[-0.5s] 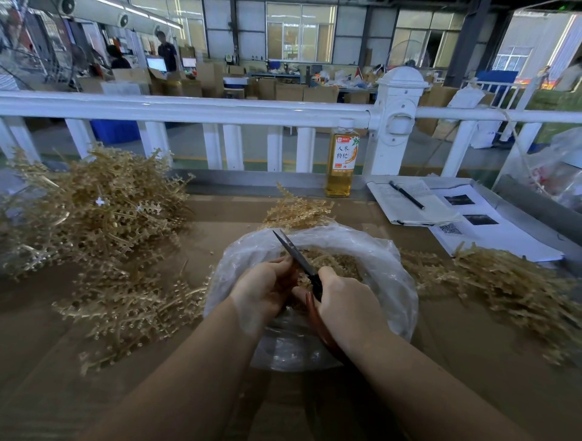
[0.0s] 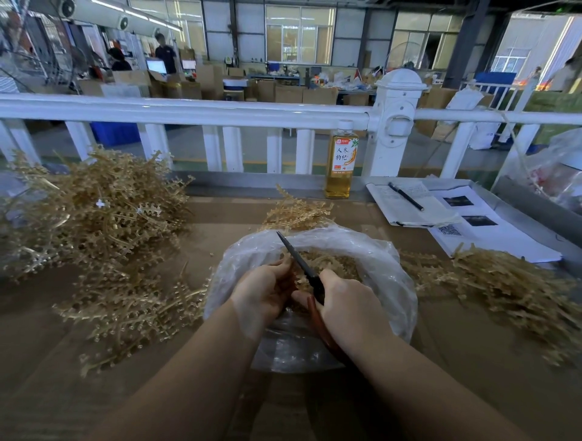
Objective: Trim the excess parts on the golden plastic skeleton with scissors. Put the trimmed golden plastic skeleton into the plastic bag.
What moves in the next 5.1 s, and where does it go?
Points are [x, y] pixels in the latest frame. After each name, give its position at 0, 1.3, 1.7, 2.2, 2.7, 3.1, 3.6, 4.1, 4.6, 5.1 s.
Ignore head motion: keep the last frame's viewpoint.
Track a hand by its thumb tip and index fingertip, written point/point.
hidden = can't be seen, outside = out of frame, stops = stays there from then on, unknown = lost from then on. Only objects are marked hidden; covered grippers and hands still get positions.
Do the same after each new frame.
red-handled scissors: [316, 282] [321, 276] [327, 266] [330, 266] [330, 262] [335, 262] [359, 255] [389, 238] [414, 221] [409, 265]
golden plastic sprig: [291, 267] [278, 241] [277, 230] [265, 211] [273, 203] hidden hidden hidden hidden hidden
left hand: [292, 263]/[301, 261] [290, 247]/[274, 254] [280, 243]/[266, 242] [258, 217]/[262, 211] [247, 194]/[248, 197] [262, 229]/[268, 230] [271, 228]/[271, 228] [274, 265]/[273, 265] [276, 275]/[274, 274] [272, 276]/[271, 275]
right hand: [291, 284]/[317, 284] [295, 276]/[315, 286] [301, 263]/[320, 275] [304, 264]/[318, 265] [307, 261]/[319, 259] [317, 263]/[326, 257] [342, 254]/[355, 248] [375, 232]/[376, 231] [391, 196]/[396, 206] [397, 262]/[409, 265]

